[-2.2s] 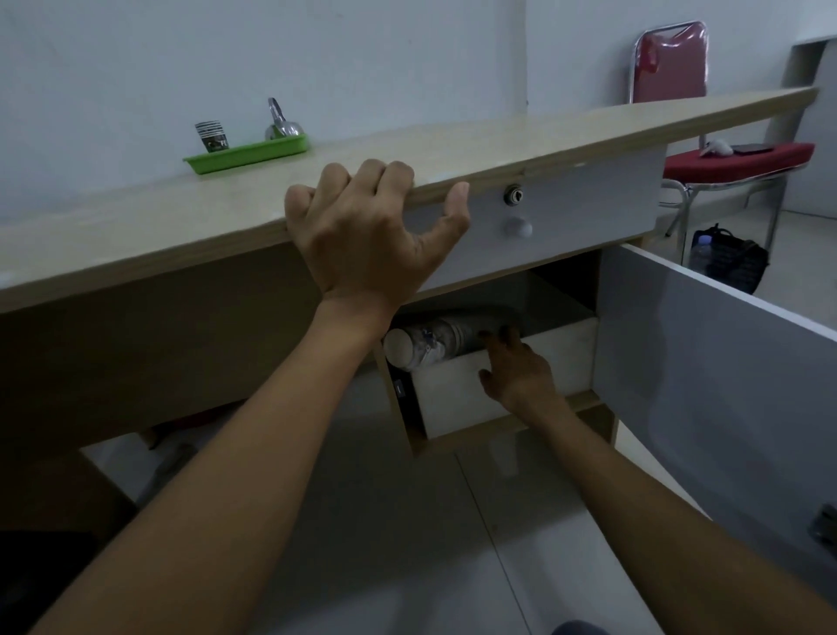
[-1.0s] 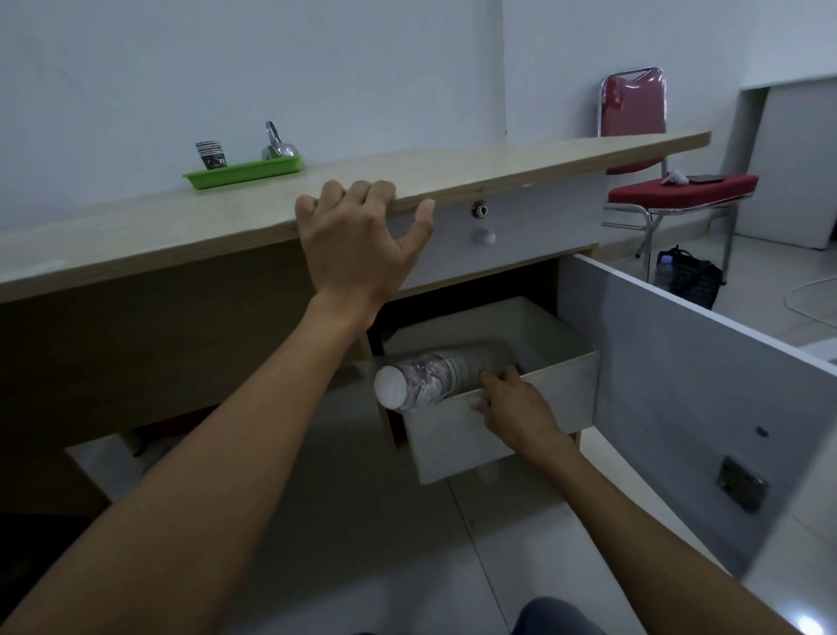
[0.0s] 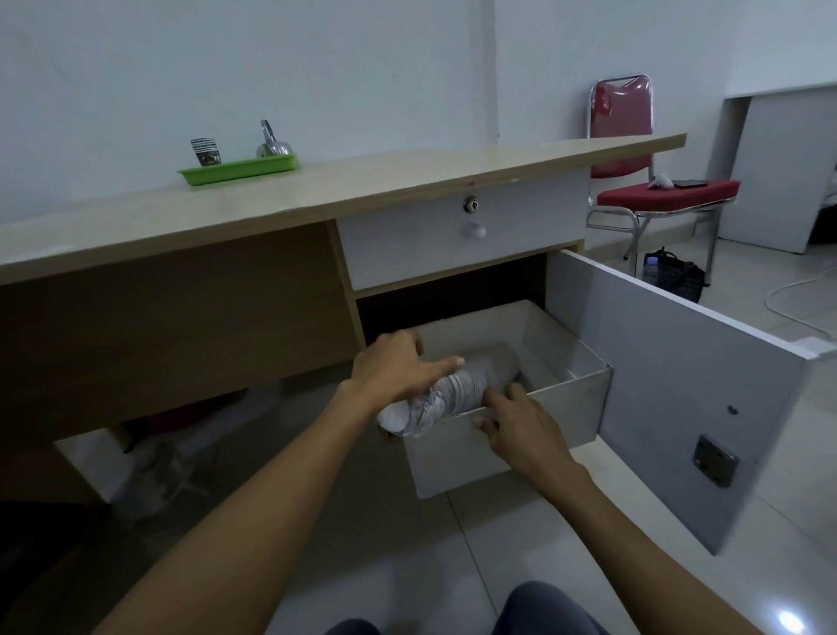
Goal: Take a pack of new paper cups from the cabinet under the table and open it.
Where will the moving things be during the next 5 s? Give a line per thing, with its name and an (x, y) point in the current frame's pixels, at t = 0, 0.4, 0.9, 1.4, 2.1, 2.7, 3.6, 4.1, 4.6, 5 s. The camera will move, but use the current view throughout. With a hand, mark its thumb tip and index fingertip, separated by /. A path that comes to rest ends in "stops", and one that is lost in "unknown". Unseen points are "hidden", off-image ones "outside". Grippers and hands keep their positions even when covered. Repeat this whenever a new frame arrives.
tall stack of paper cups with plastic sleeve: (452, 390) (468, 389) (478, 378) (499, 346) (467, 181) (389, 56) (359, 55) (365, 78) (385, 164) (413, 222)
white open-top drawer: (504, 399) (510, 408) (517, 418) (511, 421) (501, 407) (485, 376) (461, 336) (446, 343) (468, 370) (468, 370)
white cabinet door: (674, 380) (674, 380) (674, 380) (674, 380) (674, 380) (674, 380) (674, 380) (674, 380) (674, 380) (654, 391)
left hand: (464, 355)/(423, 351) (477, 415)/(442, 407) (474, 418)/(441, 391) (456, 419)/(438, 352) (452, 331)/(405, 276) (422, 194)/(368, 156) (396, 141)/(349, 116) (404, 170)/(355, 141) (415, 311)/(362, 262) (444, 363)/(392, 297)
right hand: (476, 413)/(485, 398) (481, 431)/(486, 417) (484, 434)/(489, 422) (483, 430)/(489, 415) (474, 407)/(477, 395) (461, 390)/(469, 375) (441, 356)/(447, 342) (465, 354)/(472, 325) (507, 358)/(520, 320) (562, 333)/(576, 286)

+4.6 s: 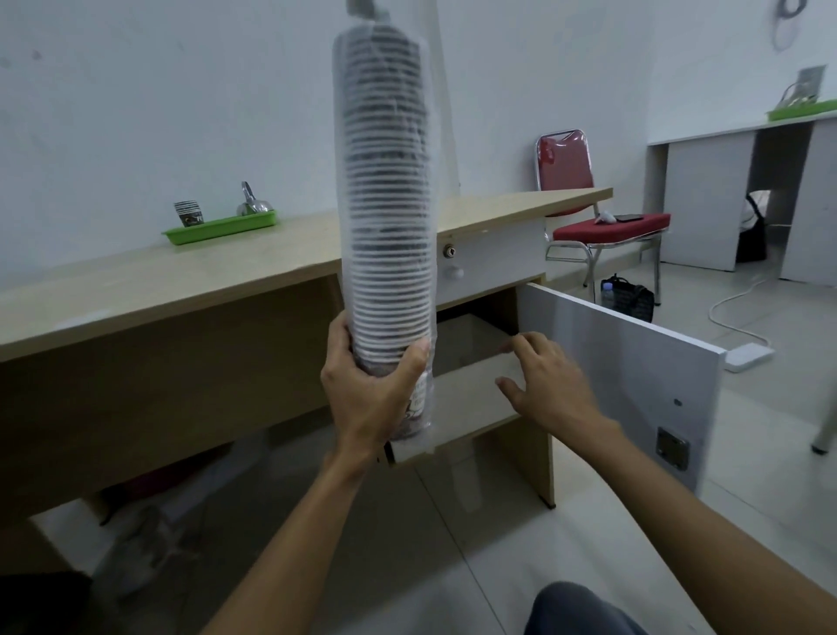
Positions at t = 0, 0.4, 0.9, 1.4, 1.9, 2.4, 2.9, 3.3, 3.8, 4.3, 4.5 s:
tall stack of paper cups with plastic sleeve: (387, 229) (410, 271) (410, 295) (354, 325) (311, 345) (312, 346) (330, 350) (385, 316) (427, 110) outside outside
white cabinet door: (623, 380) (619, 397) (609, 399) (512, 409) (462, 377) (457, 368) (468, 351) (468, 351) hidden hidden hidden
left hand: (422, 340)/(372, 305) (446, 380)/(396, 332) (451, 407)/(397, 357) (396, 429)/(342, 380) (355, 441)/(304, 396) (355, 436)/(303, 391) (368, 444)/(315, 396) (431, 405)/(377, 363) (492, 203)/(427, 155) outside outside
right hand: (493, 377)/(500, 344) (536, 351)/(542, 313) (557, 356)/(572, 322) (471, 336)/(484, 335) (401, 374)/(406, 362) (384, 394)/(386, 365) (401, 390)/(388, 367) (393, 357)/(401, 325) (429, 116)/(446, 110) outside outside

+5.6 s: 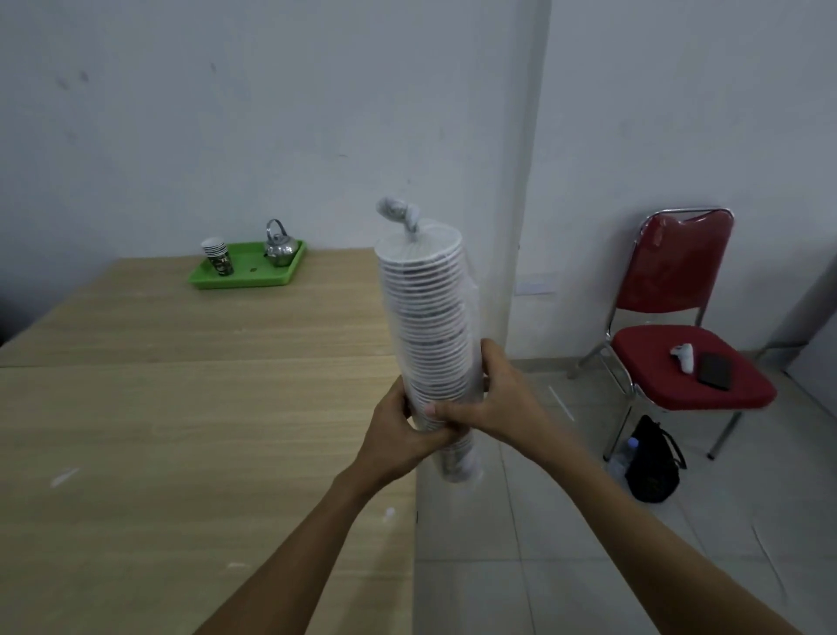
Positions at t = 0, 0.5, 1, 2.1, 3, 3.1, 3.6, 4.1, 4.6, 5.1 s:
tall stack of paper cups with plastic sleeve: (434, 344) (479, 301) (438, 250) (369, 224) (363, 224) (363, 228) (370, 213) stops
left hand: (462, 427)/(438, 379) (506, 362)/(473, 331) (462, 290)/(436, 274) (388, 243)/(366, 228) (360, 218)/(340, 207) (357, 201)/(336, 196) (354, 192)/(348, 183) (350, 195)/(349, 188) (356, 187)/(354, 188) (354, 183)/(354, 183)
right hand: (424, 407)/(458, 354) (478, 348)/(490, 298) (440, 277)/(447, 250) (375, 236)/(374, 221) (361, 234)/(362, 221) (362, 232)/(362, 217) (365, 191)/(356, 180) (357, 185)/(360, 193) (358, 180)/(364, 187) (361, 186)/(365, 188)

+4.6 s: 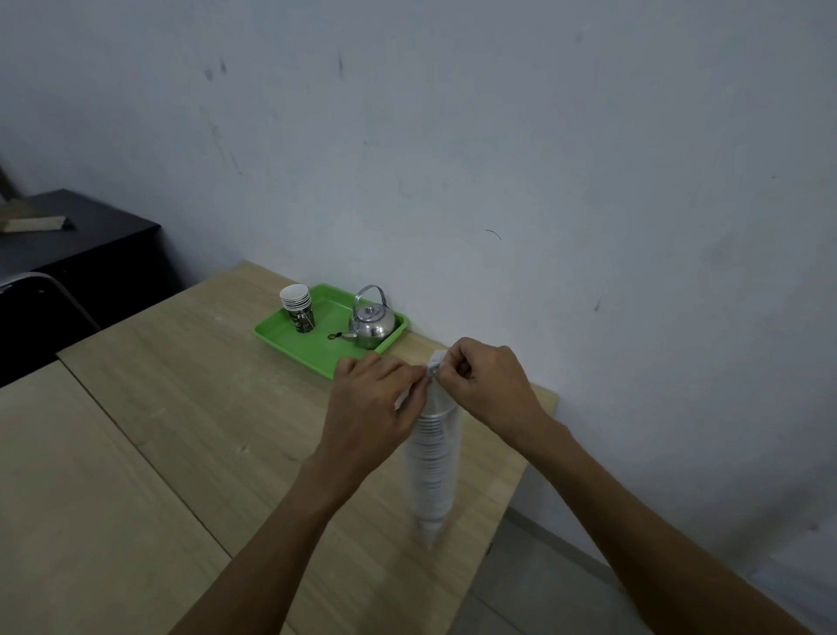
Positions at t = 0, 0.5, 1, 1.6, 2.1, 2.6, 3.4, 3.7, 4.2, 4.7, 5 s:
tall stack of paper cups with plastic sleeve: (430, 456) (434, 450) (438, 448) (441, 444) (433, 450) (438, 450) (434, 429) (435, 441) (435, 443) (437, 448) (443, 453)
left hand: (423, 375)/(423, 372) (419, 369)/(426, 362) (430, 369)/(434, 359) (429, 355)/(444, 351) (434, 353)/(438, 351) (426, 352)/(428, 352) (437, 348)/(438, 345) (437, 351)/(437, 350) (439, 348)/(433, 351) (443, 342)/(441, 348) (451, 344)/(455, 351)
right hand: (437, 361)/(447, 374) (447, 364)/(449, 378) (438, 362)/(440, 360) (456, 367)/(455, 377) (449, 353)/(453, 369) (449, 362)/(449, 375) (457, 346)/(451, 361) (445, 355)/(441, 362) (444, 358)/(440, 364) (454, 357)/(445, 364) (450, 349)/(454, 362)

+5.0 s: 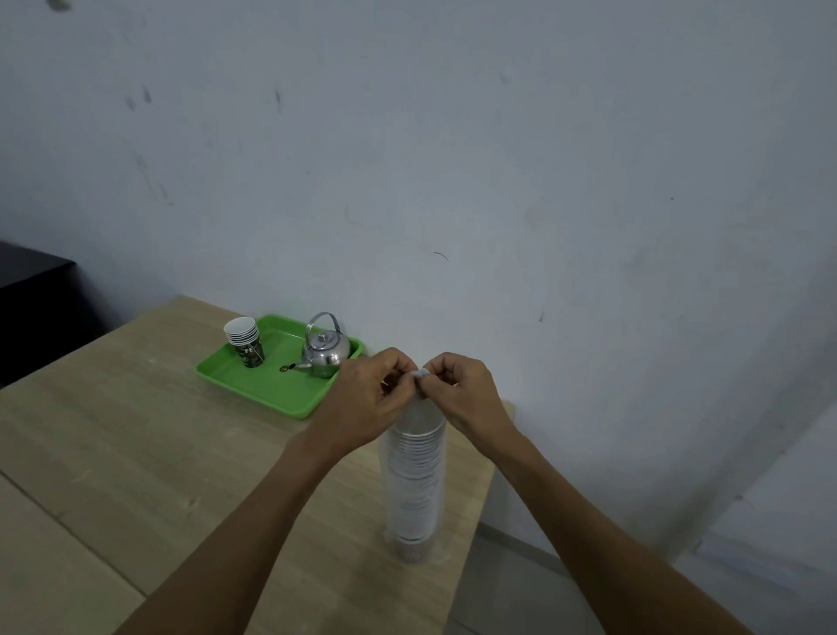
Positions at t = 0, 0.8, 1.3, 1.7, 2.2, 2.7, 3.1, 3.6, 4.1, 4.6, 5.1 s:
tall stack of paper cups with plastic sleeve: (415, 478) (414, 471) (413, 470) (405, 468) (404, 470) (400, 460) (400, 445) (408, 440) (412, 436) stops
left hand: (414, 369)/(418, 375) (401, 365)/(410, 364) (391, 320)/(391, 330) (384, 276)/(411, 270) (399, 330)/(380, 318) (376, 310)/(390, 314) (404, 316)/(384, 295) (377, 290)/(372, 314) (438, 427)/(398, 362) (438, 445)/(406, 404) (438, 463)/(403, 425)
right hand: (413, 373)/(418, 385) (430, 371)/(422, 378) (422, 367)/(412, 357) (394, 375)/(398, 361) (400, 357)/(412, 359) (403, 327)/(400, 327) (415, 318)/(414, 321) (440, 314)/(432, 315) (423, 381)/(426, 363) (398, 439)/(422, 399) (400, 466)/(426, 433)

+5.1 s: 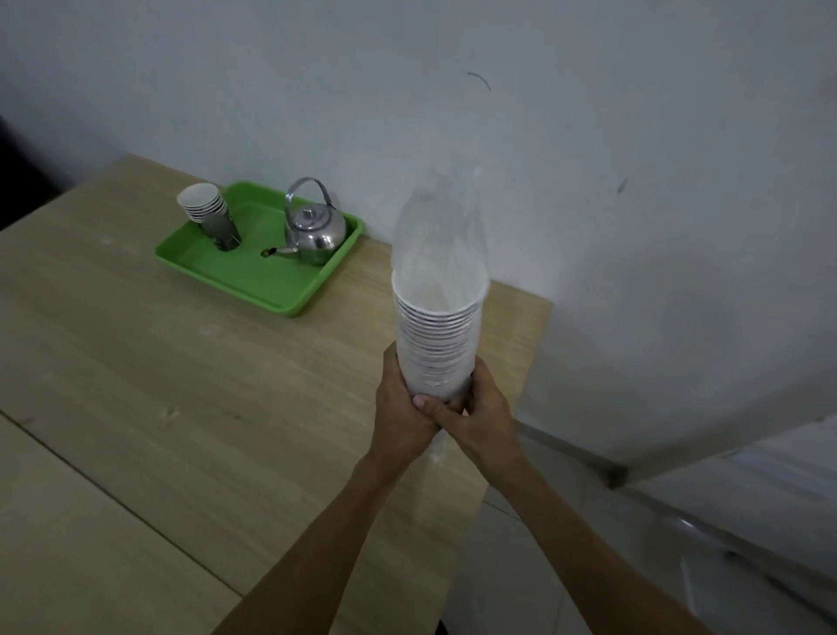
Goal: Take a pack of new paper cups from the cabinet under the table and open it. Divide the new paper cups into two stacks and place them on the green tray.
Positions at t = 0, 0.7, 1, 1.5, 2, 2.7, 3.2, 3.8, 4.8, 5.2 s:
tall stack of paper cups with plastic sleeve: (437, 354) (437, 338) (436, 343) (437, 342) (430, 340) (424, 336) (359, 335) (364, 337) (371, 353) (373, 350)
left hand: (466, 393)/(418, 340) (443, 410)/(420, 384) (456, 435)/(401, 375) (444, 431)/(423, 397) (455, 427)/(414, 375) (443, 432)/(415, 391) (391, 436)/(367, 414) (398, 441)/(339, 393) (381, 393)/(342, 355) (380, 394)/(346, 358)
right hand: (414, 397)/(448, 349) (415, 434)/(439, 391) (416, 430)/(461, 360) (410, 434)/(437, 380) (423, 433)/(435, 400) (430, 433)/(439, 402) (385, 436)/(403, 403) (393, 441)/(405, 383) (361, 401)/(378, 319) (362, 399)/(381, 318)

